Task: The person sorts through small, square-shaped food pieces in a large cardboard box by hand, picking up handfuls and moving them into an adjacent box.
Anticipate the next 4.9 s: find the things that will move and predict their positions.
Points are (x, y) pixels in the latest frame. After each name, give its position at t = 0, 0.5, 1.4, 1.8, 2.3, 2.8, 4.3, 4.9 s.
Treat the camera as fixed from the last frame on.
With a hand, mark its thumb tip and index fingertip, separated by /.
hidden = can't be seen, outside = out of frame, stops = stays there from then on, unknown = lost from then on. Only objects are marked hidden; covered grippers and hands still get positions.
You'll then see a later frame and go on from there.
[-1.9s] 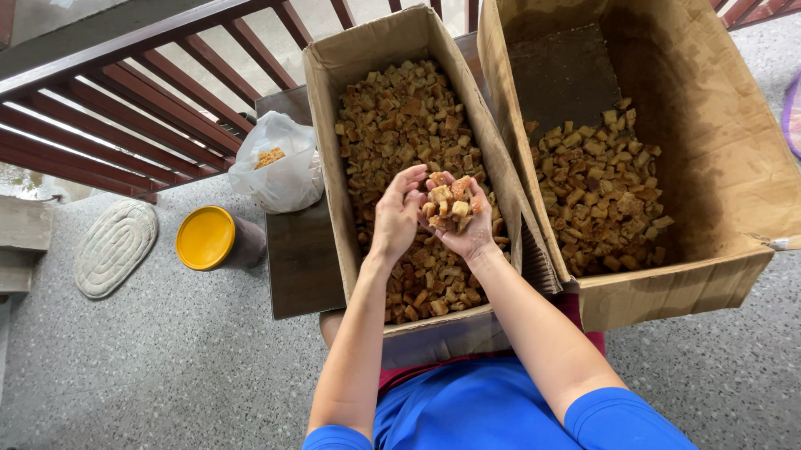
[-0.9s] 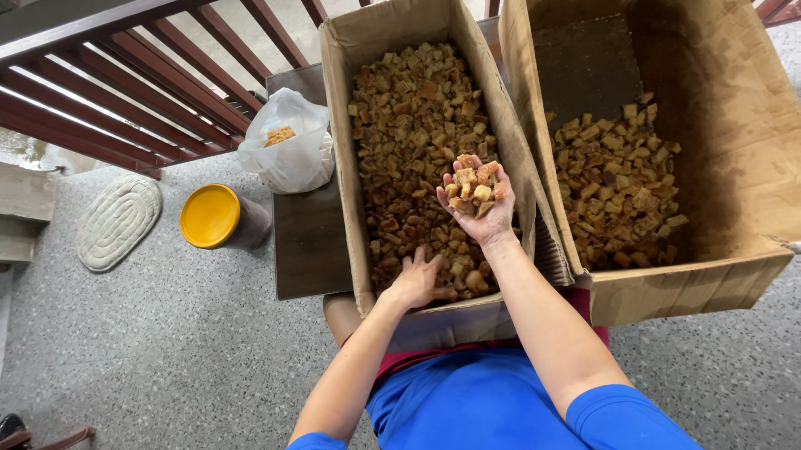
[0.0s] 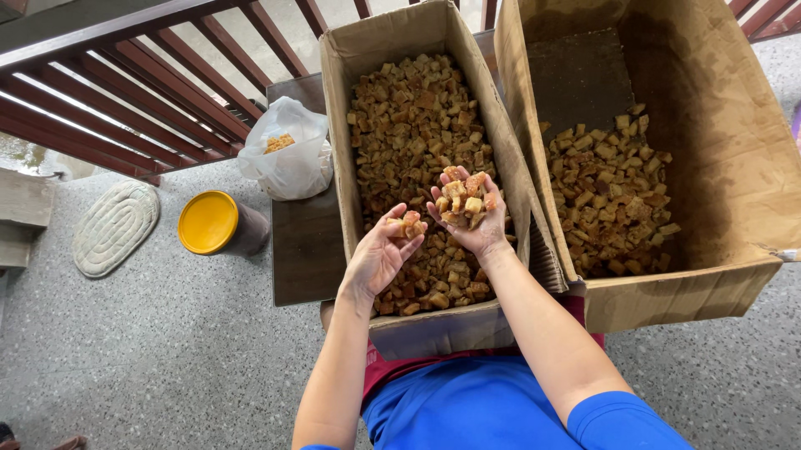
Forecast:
handful of golden food cubes: (463, 199) (459, 203) (462, 200) (457, 198) (460, 196) (586, 171) hidden hidden
left hand: (390, 219)/(403, 205) (449, 196)/(456, 172) (451, 182)/(453, 177) (431, 174)/(431, 158) (471, 193)/(449, 169) (599, 172)/(590, 146) (419, 209)/(403, 203) (408, 204)/(393, 195)
right hand: (486, 175)/(461, 168) (474, 173)/(446, 176) (482, 173)/(451, 168) (482, 174)/(451, 169) (476, 178)/(448, 175) (616, 152)/(583, 148) (446, 181)/(450, 161) (428, 260)/(435, 218)

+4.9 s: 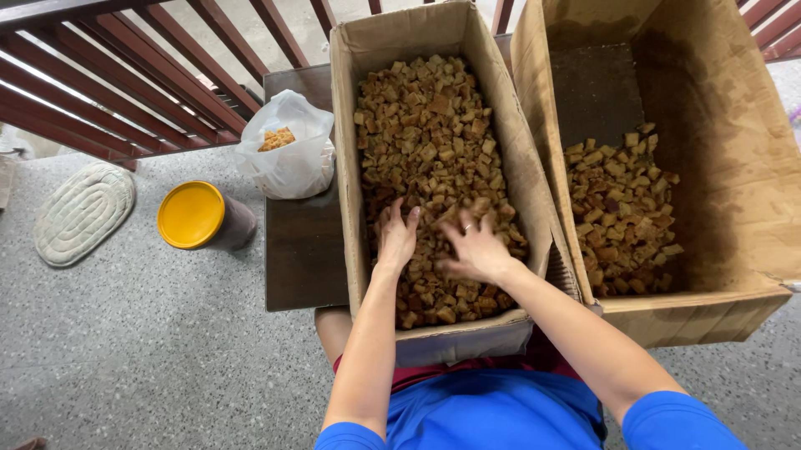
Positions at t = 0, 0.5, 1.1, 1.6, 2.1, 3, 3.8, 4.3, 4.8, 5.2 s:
small handful of golden food cubes: hidden hidden hidden hidden (445, 263) (431, 235) (446, 223) (445, 223) (440, 226) (434, 225)
left hand: (416, 208)/(399, 197) (406, 202)/(395, 193) (430, 219)/(404, 201) (448, 241)/(418, 222) (446, 254)/(427, 244) (400, 208)/(416, 200) (430, 227)/(431, 210) (436, 225)/(443, 233) (411, 213)/(426, 218) (394, 216)/(403, 205)
right hand: (436, 268)/(444, 224) (423, 208)/(440, 172) (453, 238)/(449, 215) (449, 309)/(453, 242) (435, 289)/(446, 238) (478, 189)/(453, 192) (494, 185)/(441, 186) (490, 188)/(444, 192) (485, 191)/(444, 197) (473, 194)/(456, 200)

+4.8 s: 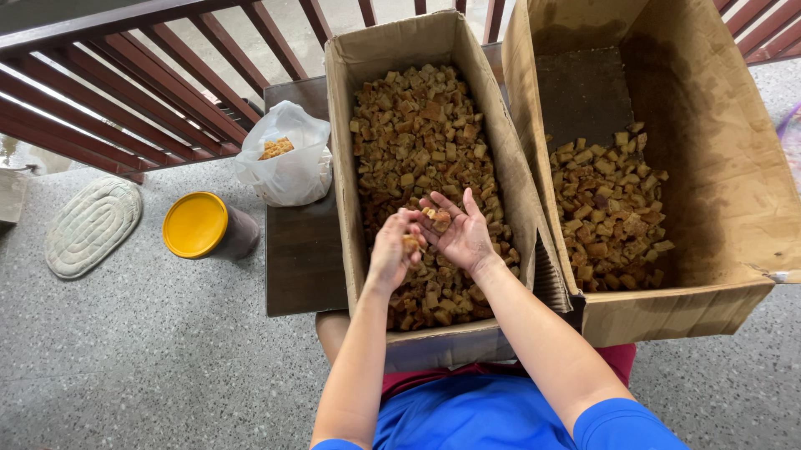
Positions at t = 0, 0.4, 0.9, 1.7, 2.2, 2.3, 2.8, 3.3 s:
left hand: (402, 211)/(417, 216) (385, 213)/(394, 204) (401, 214)/(406, 212) (394, 213)/(394, 206) (409, 216)/(412, 208) (401, 211)/(410, 202) (401, 211)/(423, 204) (394, 196)/(409, 183)
right hand: (473, 189)/(434, 195) (463, 193)/(447, 199) (444, 215)/(416, 203) (443, 201)/(430, 208) (458, 190)/(421, 202) (460, 192)/(423, 201) (452, 194)/(425, 214) (455, 194)/(417, 208)

